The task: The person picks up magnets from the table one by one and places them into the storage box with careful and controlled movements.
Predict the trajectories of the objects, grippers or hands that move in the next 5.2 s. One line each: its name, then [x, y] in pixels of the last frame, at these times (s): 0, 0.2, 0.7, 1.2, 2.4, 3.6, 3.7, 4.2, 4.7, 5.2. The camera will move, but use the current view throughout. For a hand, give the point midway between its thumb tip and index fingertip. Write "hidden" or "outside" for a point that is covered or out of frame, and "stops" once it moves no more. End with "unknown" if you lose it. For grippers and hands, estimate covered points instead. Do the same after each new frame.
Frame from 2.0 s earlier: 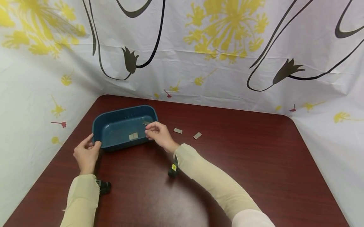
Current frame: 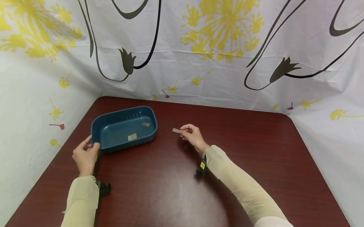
right hand: [184, 131] [187, 131] [197, 131] [200, 132] [199, 135] [199, 135] [199, 135] [200, 135] stops

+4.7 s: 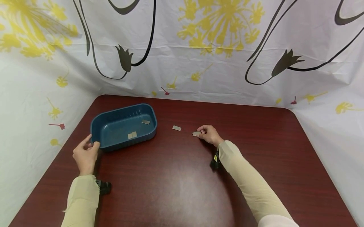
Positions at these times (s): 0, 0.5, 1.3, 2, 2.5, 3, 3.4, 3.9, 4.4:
small rectangular silver magnet: [197, 134] [196, 134] [196, 134] [197, 133] [199, 131] [198, 130] [196, 129] [192, 126] [185, 124]
right hand: [201, 134] [201, 135] [201, 134] [201, 134] [202, 133] [202, 131] [200, 131] [196, 128] [190, 126]

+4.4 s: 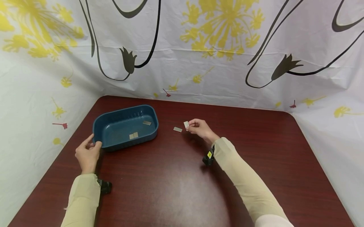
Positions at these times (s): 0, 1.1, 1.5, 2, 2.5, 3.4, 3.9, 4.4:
small rectangular silver magnet: [187, 125] [173, 127] [168, 127] [158, 126] [153, 125] [146, 120] [142, 119] [140, 117]
right hand: [191, 127] [177, 129] [172, 129] [163, 127] [157, 126] [150, 122] [146, 120] [144, 118]

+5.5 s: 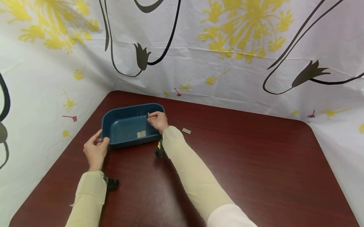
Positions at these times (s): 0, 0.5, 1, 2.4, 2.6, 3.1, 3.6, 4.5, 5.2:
small rectangular silver magnet: [149, 117] [147, 119] [142, 134] stops
right hand: [151, 119] [150, 122] [152, 120] [152, 114] [154, 114] [158, 114] [167, 114] [179, 120] [187, 122]

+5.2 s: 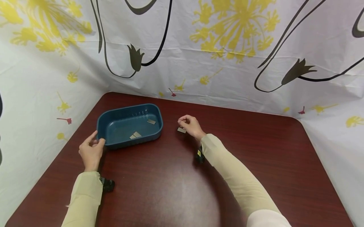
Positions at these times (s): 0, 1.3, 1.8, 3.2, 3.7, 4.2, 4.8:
right hand: [182, 122] [187, 127] [188, 129] stops

